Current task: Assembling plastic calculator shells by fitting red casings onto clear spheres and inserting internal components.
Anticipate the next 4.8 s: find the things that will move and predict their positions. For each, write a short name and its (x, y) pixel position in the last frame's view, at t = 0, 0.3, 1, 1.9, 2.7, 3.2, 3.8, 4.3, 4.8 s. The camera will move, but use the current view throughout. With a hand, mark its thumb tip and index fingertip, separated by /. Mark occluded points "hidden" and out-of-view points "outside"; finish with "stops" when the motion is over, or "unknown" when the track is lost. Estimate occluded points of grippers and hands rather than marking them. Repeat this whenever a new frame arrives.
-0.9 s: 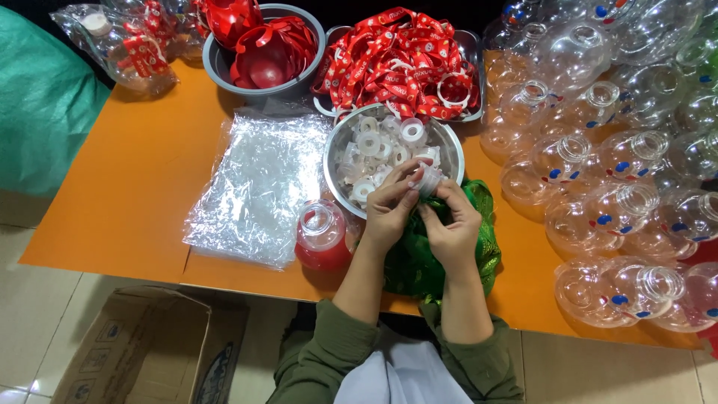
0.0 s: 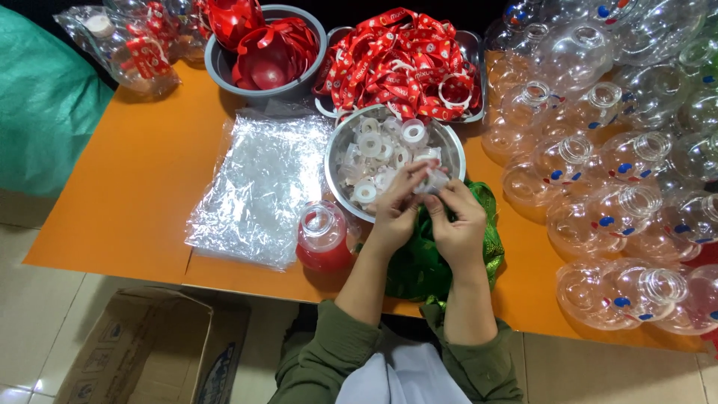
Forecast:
translucent white plastic cap: (432, 181) (435, 183) (442, 189) (409, 176) (406, 175) (399, 178) (410, 181) (411, 183) (422, 178)
left hand: (433, 194)/(435, 168) (413, 199)/(408, 148) (435, 197)/(442, 171) (394, 182)/(399, 157) (412, 186)/(404, 158) (396, 189)/(387, 162) (407, 194)/(400, 166) (413, 194)/(405, 168) (417, 190)/(415, 165)
right hand: (423, 190)/(416, 197) (431, 187)/(430, 190) (450, 200)/(444, 184) (417, 199)/(401, 192) (439, 188)/(423, 177) (427, 190)/(430, 197) (458, 193)/(434, 202) (434, 194)/(458, 189) (424, 191)/(430, 188)

